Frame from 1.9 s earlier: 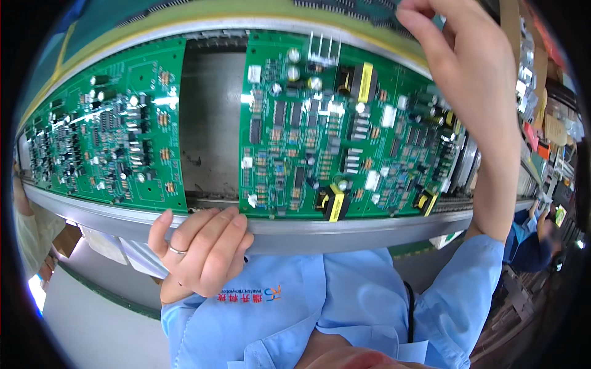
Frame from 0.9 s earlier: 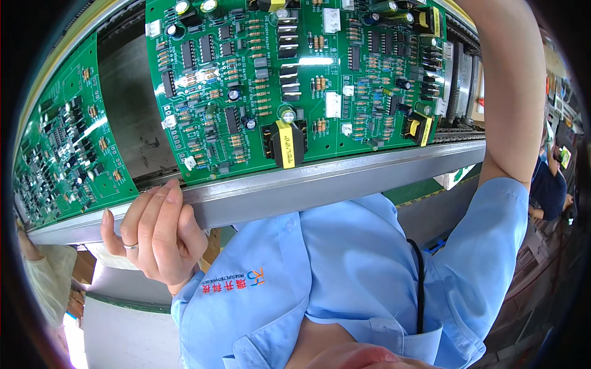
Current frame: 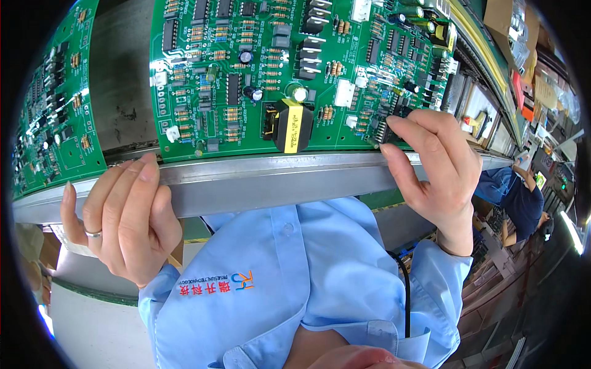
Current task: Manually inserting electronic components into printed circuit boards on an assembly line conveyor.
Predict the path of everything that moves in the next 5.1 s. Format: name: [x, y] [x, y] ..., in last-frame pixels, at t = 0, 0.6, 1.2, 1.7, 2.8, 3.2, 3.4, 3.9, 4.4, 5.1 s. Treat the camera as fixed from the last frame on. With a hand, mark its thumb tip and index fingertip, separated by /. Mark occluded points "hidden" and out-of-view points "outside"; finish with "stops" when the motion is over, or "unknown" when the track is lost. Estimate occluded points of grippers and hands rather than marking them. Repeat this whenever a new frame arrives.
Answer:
green circuit board with yellow transformers: [323, 57] [323, 57] [323, 57] [323, 57] [323, 57] [323, 57] [323, 57] [323, 57] [323, 57] [343, 56]
black IC chip: [381, 133] [382, 127] [386, 230] [394, 226] [403, 206] [384, 132] [380, 128] [385, 131] [384, 132] [480, 42]
left hand: [160, 179]/[153, 162] [161, 184]/[153, 167] [364, 256]/[375, 217] [382, 231]/[382, 215] [390, 216]/[396, 188] [330, 247]/[357, 210] [327, 249]/[351, 221] [319, 258]/[345, 232] [308, 259]/[340, 238] [200, 189]/[124, 92]
right hand: [390, 144]/[398, 121] [392, 139]/[399, 118] [374, 230]/[402, 220] [388, 228]/[415, 221] [399, 214]/[425, 200] [390, 148]/[399, 125] [390, 144]/[398, 123] [398, 144]/[399, 125] [395, 147]/[400, 126] [479, 52]/[491, 37]

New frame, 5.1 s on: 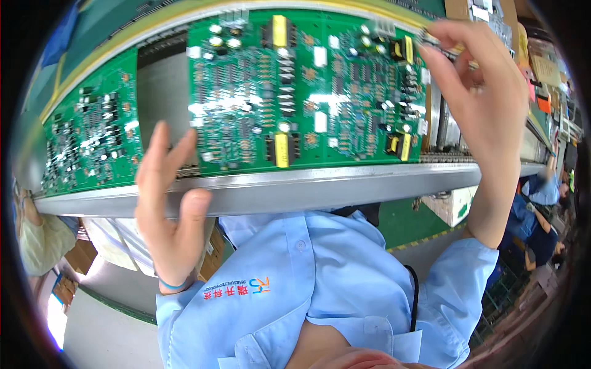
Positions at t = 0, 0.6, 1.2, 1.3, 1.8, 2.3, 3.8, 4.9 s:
green circuit board with yellow transformers: [314, 92] [280, 92] [271, 93] stops
black IC chip: [421, 39] outside hidden hidden hidden hidden hidden hidden
black IC chip: hidden hidden hidden hidden outside hidden [354, 144] [361, 145]
left hand: [212, 190]/[167, 127] [199, 195]/[159, 135] [191, 211]/[174, 171] [191, 216]/[175, 179] [194, 220]/[179, 187] [204, 192]/[196, 168] [190, 204]/[192, 177] [192, 206]/[193, 178]
right hand: [423, 49]/[429, 29] outside outside outside outside outside [379, 161]/[387, 159] [383, 159]/[388, 167]

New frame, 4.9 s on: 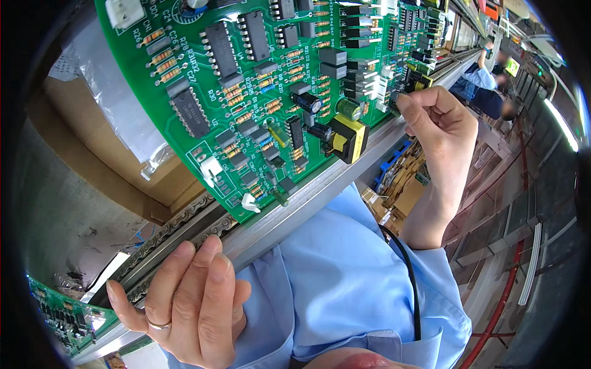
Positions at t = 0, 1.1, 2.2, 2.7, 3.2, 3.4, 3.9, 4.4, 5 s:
green circuit board with yellow transformers: [360, 69] [360, 69] [360, 69] [360, 69] [389, 35] [407, 40] stops
left hand: [246, 290]/[197, 253] [234, 291]/[187, 256] [240, 284]/[189, 248] [249, 245]/[183, 212] [314, 189]/[281, 149] [312, 183]/[293, 137] [293, 207]/[264, 169] [296, 210]/[267, 171] [295, 216]/[274, 178]
right hand: [396, 96]/[399, 103] [390, 95]/[391, 101] [412, 111]/[402, 96] [400, 106]/[390, 89] outside unknown

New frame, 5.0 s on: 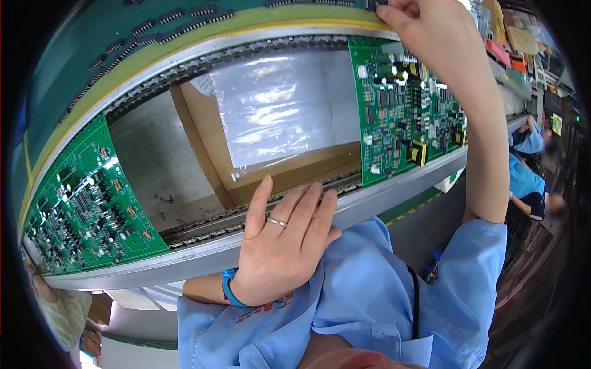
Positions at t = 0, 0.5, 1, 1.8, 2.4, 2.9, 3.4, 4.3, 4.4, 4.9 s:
black IC chip: [372, 5] [391, 85] [396, 162] [394, 165] [391, 164] [389, 162] stops
left hand: [335, 232]/[327, 195] [337, 238]/[325, 205] [343, 242]/[330, 210] [339, 236]/[336, 224] [339, 238]/[337, 227] [342, 242]/[334, 222] [326, 237]/[319, 213] [351, 196]/[320, 141] [351, 199]/[321, 144] [383, 199]/[372, 171]
right hand: [389, 12]/[405, 18] [431, 57]/[436, 59] [402, 169]/[408, 169] [405, 171]/[409, 170] [405, 170]/[409, 171] [402, 168]/[405, 169] [415, 183]/[400, 166] [477, 149]/[491, 142] [457, 162]/[473, 147] [436, 152]/[462, 131]

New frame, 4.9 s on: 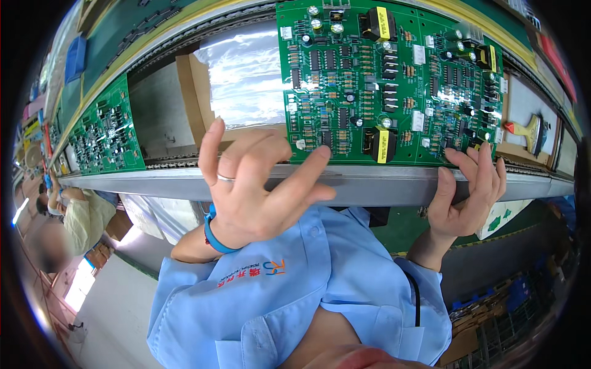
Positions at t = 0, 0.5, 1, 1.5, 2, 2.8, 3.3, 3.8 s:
green circuit board with yellow transformers: [406, 90] [406, 90] [406, 90] [406, 90] [406, 90] [453, 99] [522, 125] [540, 125]
left hand: [332, 191]/[318, 150] [340, 185]/[328, 149] [317, 178]/[295, 147] [218, 144]/[205, 131] [217, 145]/[208, 134] [206, 138]/[202, 130] [210, 138]/[208, 132] [190, 151]/[180, 143]
right hand: [439, 162]/[483, 141] [437, 159]/[480, 136] [454, 188]/[492, 171] [295, 184]/[266, 154] [300, 172]/[277, 126] [332, 156]/[334, 141] [455, 138]/[456, 132] [506, 138]/[507, 131]

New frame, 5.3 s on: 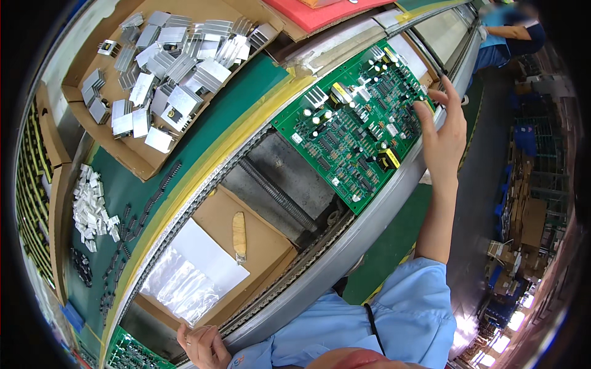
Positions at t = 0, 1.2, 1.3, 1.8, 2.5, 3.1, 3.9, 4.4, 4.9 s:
green circuit board with yellow transformers: [368, 125] [378, 102] [377, 102] [392, 86] [390, 77] [399, 88] stops
left hand: [210, 332]/[211, 330] [210, 332]/[208, 328] [211, 332]/[209, 327] [213, 331]/[211, 326] [217, 334]/[216, 334] [217, 336]/[217, 338] [188, 366]/[182, 361] [136, 368]/[133, 368] [121, 354]/[119, 353]
right hand: [419, 101]/[442, 79] [293, 136]/[292, 131] [294, 135]/[293, 130] [324, 115]/[322, 115] [340, 131]/[336, 130] [314, 167]/[302, 164] [259, 231]/[256, 229] [203, 281]/[197, 277] [218, 264]/[211, 258]

